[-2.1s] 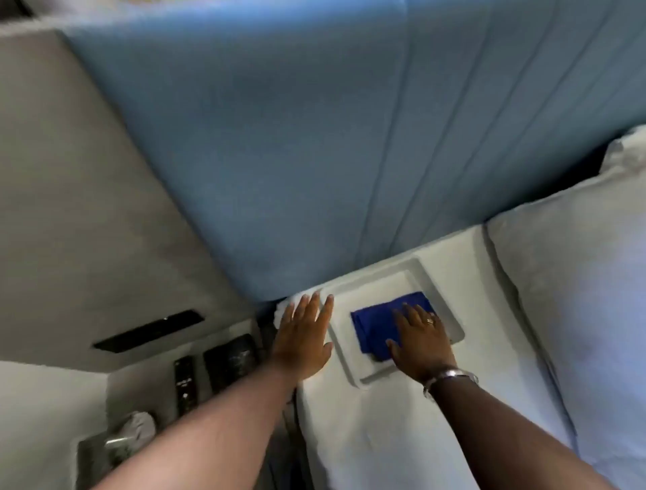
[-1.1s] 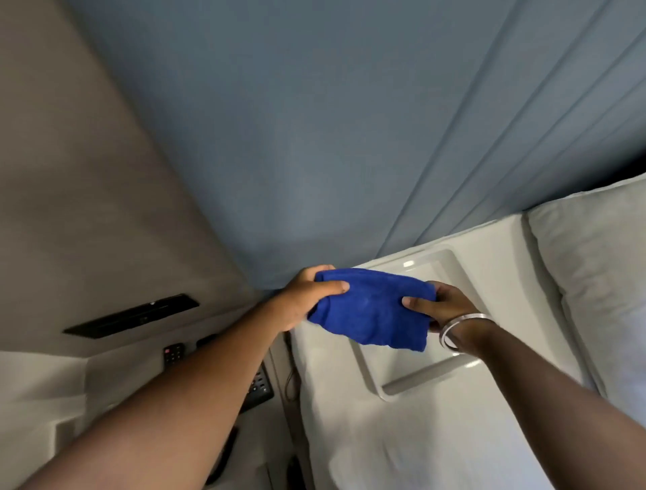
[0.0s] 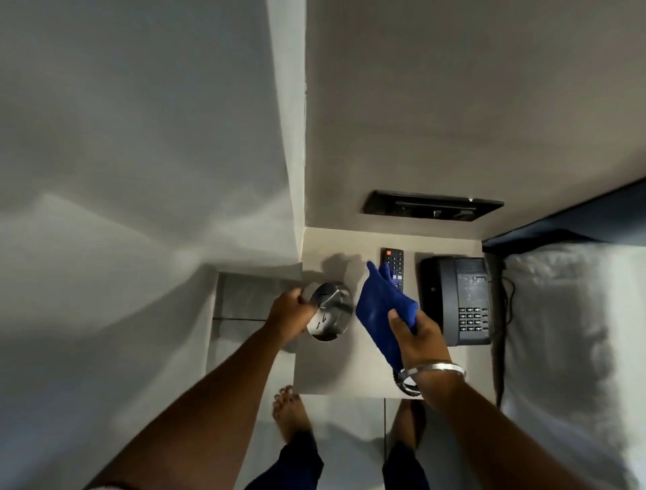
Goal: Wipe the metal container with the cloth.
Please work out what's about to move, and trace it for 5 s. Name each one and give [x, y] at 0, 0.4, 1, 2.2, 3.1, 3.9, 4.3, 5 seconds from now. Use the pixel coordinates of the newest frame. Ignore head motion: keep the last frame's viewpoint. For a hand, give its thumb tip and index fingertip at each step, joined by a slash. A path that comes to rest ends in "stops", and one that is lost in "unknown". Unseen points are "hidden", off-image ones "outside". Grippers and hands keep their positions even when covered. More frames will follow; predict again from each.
blue cloth: [384, 313] [345, 328] hidden hidden hidden hidden hidden hidden
left hand: [314, 307]/[315, 302] [203, 307]/[302, 283] unknown
right hand: [387, 313]/[385, 315] [337, 489]/[330, 351] unknown

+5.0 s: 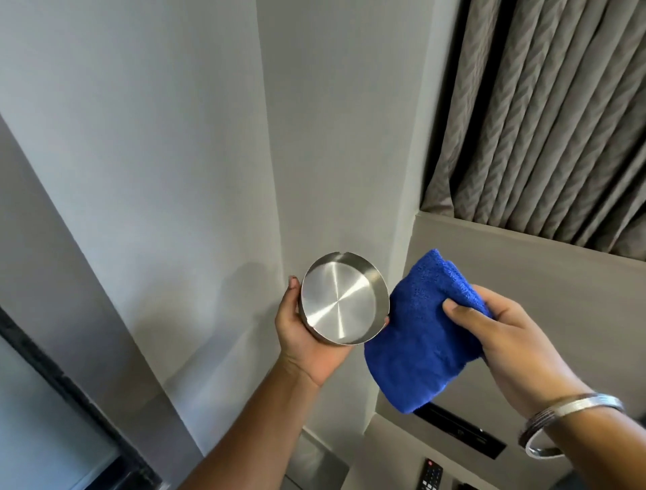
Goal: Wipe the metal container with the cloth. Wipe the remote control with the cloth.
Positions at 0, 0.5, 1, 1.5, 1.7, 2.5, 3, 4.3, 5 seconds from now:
blue cloth: [422, 331] [485, 444] outside outside outside [498, 362] [349, 239] [358, 399] [412, 378]
round metal container: [344, 299] [410, 438] outside outside [373, 487] stops
black remote control: [430, 476] [430, 476] [430, 476] [430, 476] [463, 431] [422, 358] [336, 311] [328, 362] [358, 396]
left hand: [307, 276]/[351, 265] [394, 397]/[397, 394] [364, 466]/[366, 467] [384, 462]/[370, 456] [440, 481]/[419, 462] [419, 325]/[444, 347] [306, 235]/[340, 239] [303, 282]/[337, 285] [345, 309]/[383, 318]
right hand: [448, 306]/[432, 304] [496, 441]/[498, 444] outside outside outside [513, 389]/[509, 357] [330, 276]/[315, 248] [374, 404]/[351, 393] [411, 404]/[375, 393]

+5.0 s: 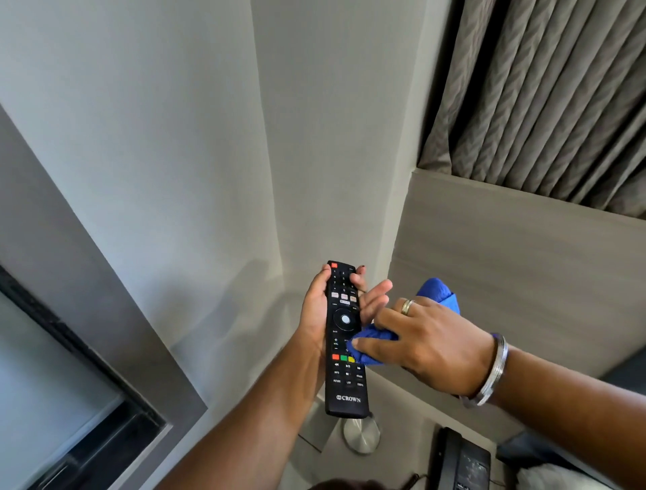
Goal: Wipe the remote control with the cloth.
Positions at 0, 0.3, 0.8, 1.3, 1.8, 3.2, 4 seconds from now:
blue cloth: [399, 325] [385, 325] [378, 360] [374, 395] [388, 392] [426, 336] [371, 316]
black remote control: [345, 336] [345, 334] [346, 337] [334, 331] [339, 332] [365, 346] [367, 326]
left hand: [337, 263]/[374, 271] [338, 261]/[372, 268] [335, 260]/[371, 267] [318, 260]/[349, 267] [330, 259]/[364, 263] [356, 263]/[394, 272] [355, 255]/[384, 264]
right hand: [398, 349]/[363, 338] [393, 331]/[362, 318] [390, 366]/[359, 352] [372, 421]/[348, 410] [384, 391]/[359, 371] [426, 347]/[397, 314] [373, 331]/[359, 314]

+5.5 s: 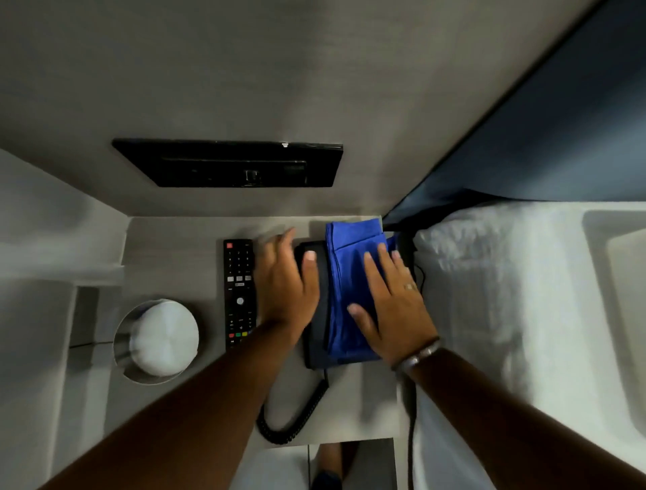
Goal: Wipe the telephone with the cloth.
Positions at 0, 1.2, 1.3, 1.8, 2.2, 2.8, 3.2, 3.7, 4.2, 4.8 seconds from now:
blue cloth: [355, 286] [362, 312] [373, 322] [368, 327] [383, 329] [369, 351] [385, 293] [389, 358] [326, 357] [327, 259]
left hand: [305, 253]/[289, 232] [323, 255]/[317, 239] [323, 255]/[318, 239] [322, 255]/[317, 239] [323, 256]/[317, 240] [323, 257]/[317, 240] [323, 257]/[316, 239] [323, 253]/[317, 240] [336, 233]/[333, 228] [312, 315]/[293, 277]
right hand: [353, 306]/[368, 258] [354, 351]/[357, 312] [367, 358]/[370, 317] [368, 356]/[367, 328] [383, 375]/[378, 335] [365, 390]/[358, 348] [383, 321]/[374, 284] [396, 387]/[380, 349] [320, 410]/[307, 358] [328, 269]/[316, 244]

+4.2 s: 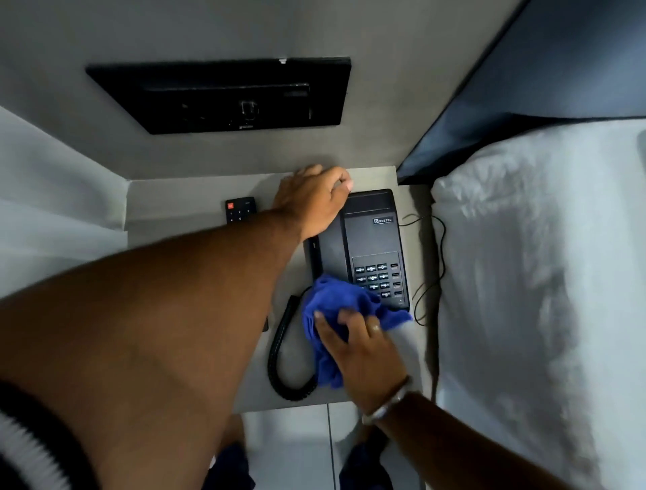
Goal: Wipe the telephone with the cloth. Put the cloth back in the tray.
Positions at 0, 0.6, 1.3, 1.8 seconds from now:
blue cloth: [341, 315] [338, 211] [417, 405] [529, 324]
left hand: [346, 183]/[343, 180] [324, 271]/[301, 233] [347, 236]/[356, 244] [468, 296]/[463, 232]
right hand: [338, 369]/[321, 317] [339, 221]/[325, 196] [430, 370]/[423, 361] outside/[588, 306]

